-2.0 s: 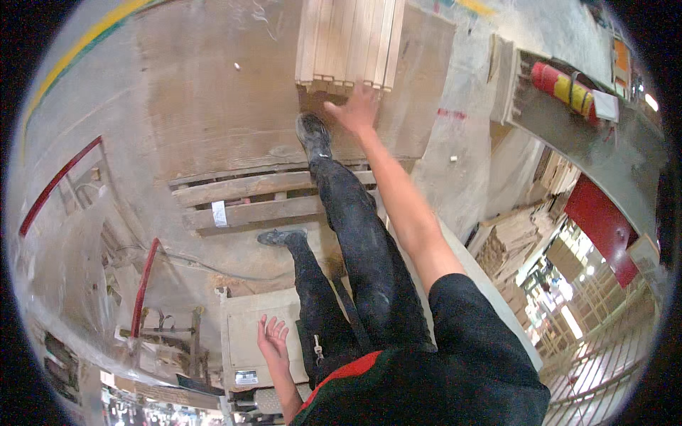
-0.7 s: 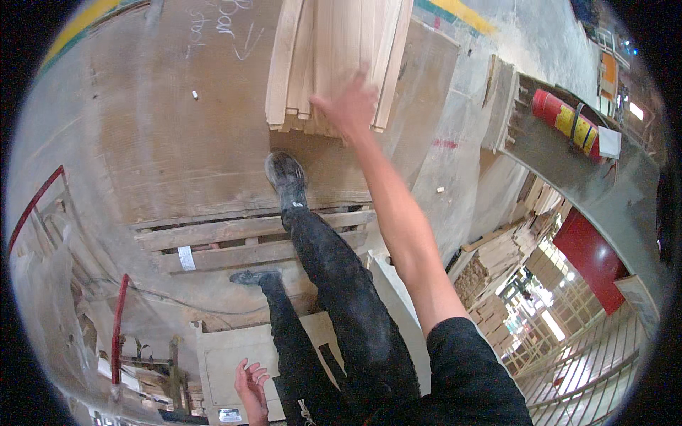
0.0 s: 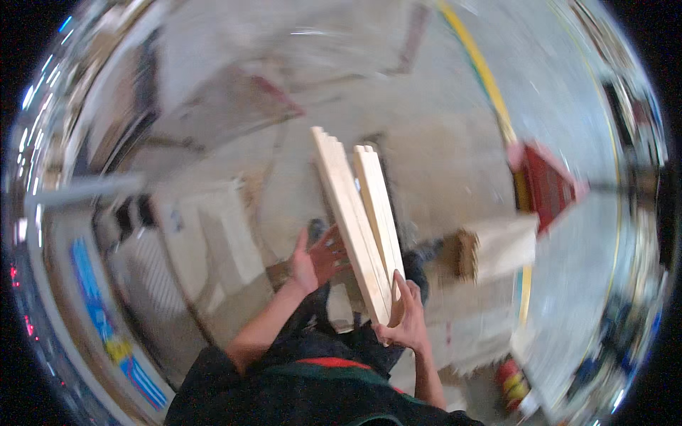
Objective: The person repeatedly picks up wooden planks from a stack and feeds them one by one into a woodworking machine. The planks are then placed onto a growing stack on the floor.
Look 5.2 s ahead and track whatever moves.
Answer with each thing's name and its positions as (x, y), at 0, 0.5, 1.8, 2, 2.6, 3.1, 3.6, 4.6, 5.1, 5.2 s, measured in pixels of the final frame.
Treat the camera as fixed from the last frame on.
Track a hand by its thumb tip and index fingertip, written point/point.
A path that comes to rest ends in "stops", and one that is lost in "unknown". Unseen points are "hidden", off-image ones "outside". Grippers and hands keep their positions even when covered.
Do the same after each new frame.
bunch of light wooden planks: (360, 224) (141, 299) (134, 299) (133, 303) (132, 303) (127, 299) (127, 299) hidden hidden hidden
left hand: (301, 229)/(341, 229) (175, 300)/(175, 277) (165, 286)/(172, 277) (159, 294)/(165, 280) (161, 300)/(165, 277) (209, 298)/(225, 281) (257, 335)/(274, 335) (218, 211)/(217, 211) (375, 289)/(365, 284) (353, 283)/(345, 281)
right hand: (375, 330)/(400, 274) (199, 305)/(166, 276) (169, 272)/(162, 257) (168, 280)/(166, 261) (168, 280)/(165, 261) (178, 270)/(180, 253) (340, 227)/(351, 214) (436, 303)/(443, 305) (466, 278)/(484, 289) (470, 269)/(489, 282)

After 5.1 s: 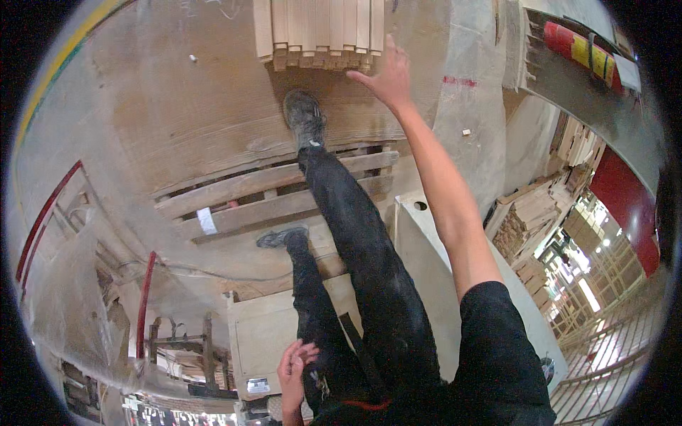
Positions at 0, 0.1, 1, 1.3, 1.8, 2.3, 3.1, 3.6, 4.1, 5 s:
bunch of light wooden planks: (357, 16) (357, 16) outside (341, 18) (345, 30) (328, 215) (306, 420) (312, 415) (304, 421) hidden
left hand: (294, 358)/(293, 342) (292, 344)/(293, 335) (272, 339)/(273, 332) (269, 338)/(272, 332) (268, 340)/(272, 332) (292, 359)/(295, 346) (316, 407)/(300, 408) (334, 395)/(313, 381) (301, 390)/(288, 383) (259, 346)/(271, 327)
right hand: (344, 74)/(384, 36) (330, 56)/(372, 18) (327, 49)/(372, 6) (320, 92)/(365, 50) (326, 78)/(378, 46) (376, 260)/(389, 212) (311, 413)/(294, 425) (322, 401)/(305, 412) (275, 404)/(252, 404) (286, 59)/(315, 16)

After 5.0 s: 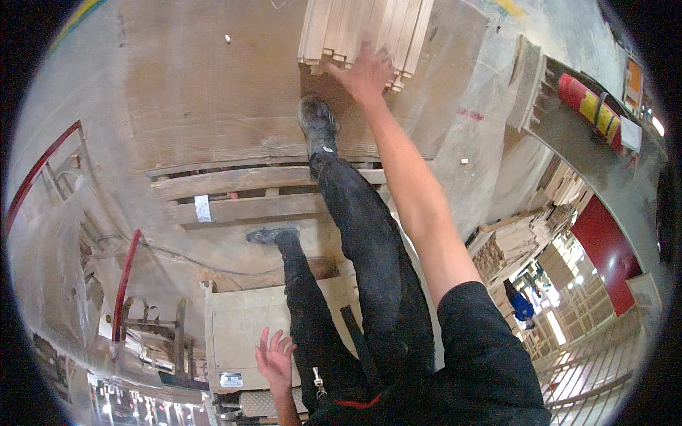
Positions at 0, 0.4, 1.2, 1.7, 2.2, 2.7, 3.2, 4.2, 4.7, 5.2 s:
bunch of light wooden planks: (362, 21) (351, 18) (370, 2) (362, 8) (355, 43) (365, 184) (247, 420) (281, 415) (278, 416) hidden
left hand: (254, 347)/(266, 328) (242, 342)/(255, 323) (248, 341)/(259, 322) (255, 340)/(266, 322) (262, 346)/(272, 329) (270, 359)/(274, 341) (259, 398)/(254, 390) (317, 391)/(303, 388) (267, 392)/(262, 385) (212, 383)/(214, 370)
right hand: (327, 68)/(367, 33) (320, 58)/(343, 18) (348, 40)/(391, 16) (328, 28)/(385, 9) (328, 83)/(382, 57) (374, 234)/(388, 199) (295, 417)/(255, 415) (287, 407)/(272, 413) (233, 346)/(215, 335) (376, 297)/(396, 270)

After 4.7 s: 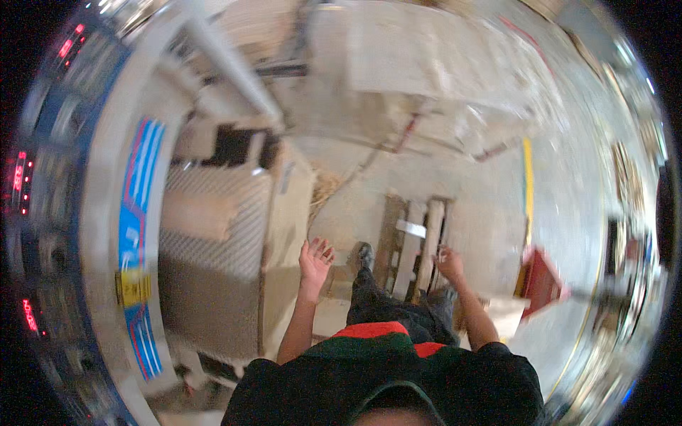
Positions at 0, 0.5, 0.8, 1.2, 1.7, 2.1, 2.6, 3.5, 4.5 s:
bunch of light wooden planks: hidden hidden hidden (490, 325) (493, 328) (493, 324) (491, 327) (479, 325) (473, 332)
left hand: (305, 241)/(319, 240) (430, 229)/(429, 234) (440, 275)/(432, 275) (425, 310)/(416, 309) (428, 306)/(417, 306) (427, 306)/(417, 305) (429, 305)/(416, 303) (423, 303)/(412, 304) (422, 301)/(413, 302)
right hand: (432, 258)/(441, 249) (461, 340)/(463, 345) (465, 332)/(467, 339) (479, 317)/(489, 332) (476, 322)/(489, 335) (479, 319)/(491, 332) (477, 320)/(491, 333) (453, 316)/(469, 330) (465, 335)/(464, 342)

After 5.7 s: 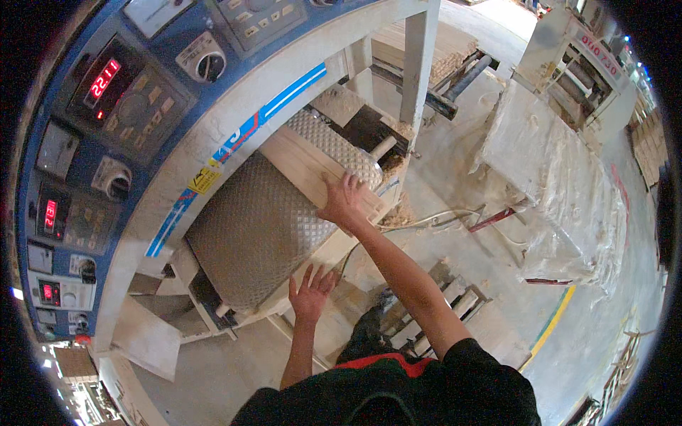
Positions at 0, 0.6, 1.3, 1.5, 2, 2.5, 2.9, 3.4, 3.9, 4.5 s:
bunch of light wooden planks: (314, 173) (295, 160) hidden hidden hidden hidden hidden hidden hidden hidden
bunch of light wooden planks: hidden hidden hidden hidden (443, 408) (445, 412) (442, 412) (434, 408) (419, 406) (430, 268)
left hand: (290, 276)/(312, 265) (284, 288)/(302, 279) (445, 320)/(438, 322) (403, 348)/(398, 341) (406, 365)/(401, 359) (413, 366)/(405, 357) (409, 360)/(401, 351) (410, 357)/(403, 350) (403, 343)/(396, 339) (400, 272)/(422, 278)
right hand: (321, 213)/(326, 174) (297, 191)/(312, 159) (439, 381)/(437, 385) (430, 393)/(427, 398) (447, 395)/(447, 409) (439, 400)/(441, 415) (443, 401)/(436, 419) (423, 393)/(420, 412) (400, 407)/(401, 417) (428, 336)/(457, 306)

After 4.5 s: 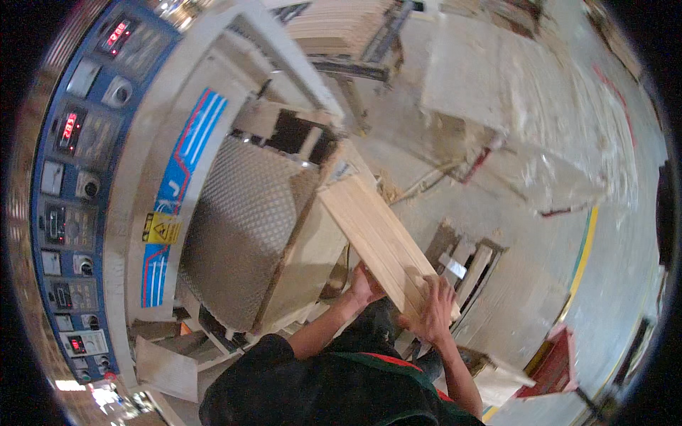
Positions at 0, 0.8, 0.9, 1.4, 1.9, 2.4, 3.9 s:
bunch of light wooden planks: (382, 245) (241, 191) (238, 189) (244, 196) hidden hidden hidden
bunch of light wooden planks: hidden hidden hidden hidden (503, 377) (496, 377) (489, 387)
left hand: (362, 255)/(388, 256) (293, 273)/(323, 262) (289, 267)/(320, 257) (372, 254)/(380, 261) (408, 345)/(403, 341) (416, 362)/(413, 358) (415, 356)/(408, 352)
right hand: (402, 318)/(428, 279) (247, 223)/(250, 186) (243, 220)/(250, 183) (454, 298)/(469, 301) (503, 365)/(500, 384) (506, 364)/(504, 375) (489, 382)/(484, 391)

